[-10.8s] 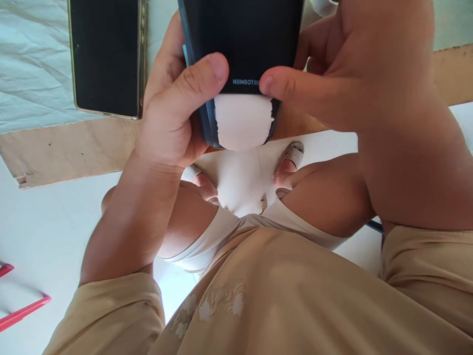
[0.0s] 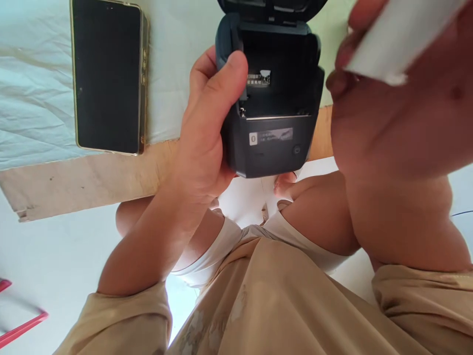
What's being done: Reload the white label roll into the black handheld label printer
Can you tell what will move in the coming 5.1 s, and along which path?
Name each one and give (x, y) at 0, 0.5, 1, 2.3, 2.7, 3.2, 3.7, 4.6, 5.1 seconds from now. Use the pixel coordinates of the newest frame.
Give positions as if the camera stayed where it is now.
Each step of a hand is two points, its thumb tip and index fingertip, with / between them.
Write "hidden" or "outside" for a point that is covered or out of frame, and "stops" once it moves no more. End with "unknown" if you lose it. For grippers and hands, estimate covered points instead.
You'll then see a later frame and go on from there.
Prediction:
black handheld label printer: (272, 94) (272, 100) (271, 106) (276, 103) (273, 98) (275, 104) (275, 99) (280, 102) (281, 99)
white label roll: (403, 37) (394, 82) hidden (283, 125) (277, 141) (278, 163) (281, 155) (282, 156) (274, 146)

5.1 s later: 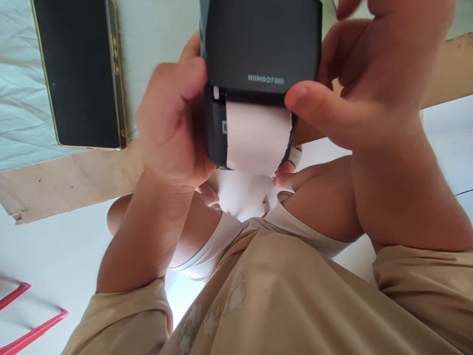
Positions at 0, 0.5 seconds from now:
white label roll: (257, 130) (265, 95)
left hand: (204, 56)/(237, 48) (229, 60)/(252, 26)
right hand: (302, 105)/outside (290, 34)/(284, 44)

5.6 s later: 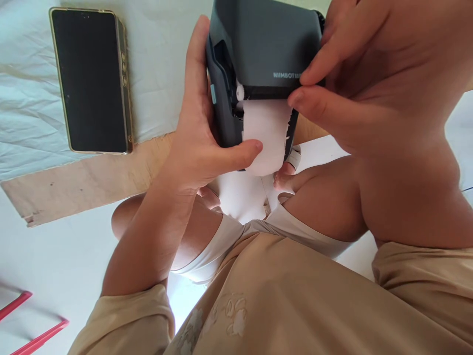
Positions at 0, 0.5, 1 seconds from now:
black handheld label printer: (260, 79) (255, 89) (253, 92)
white label roll: (266, 126) (264, 138) (255, 152)
left hand: (260, 150)/(221, 23) (258, 149)/(225, 22) (232, 75)/(239, 58)
right hand: (295, 90)/(298, 72) (285, 112)/(274, 104) (283, 65)/(263, 68)

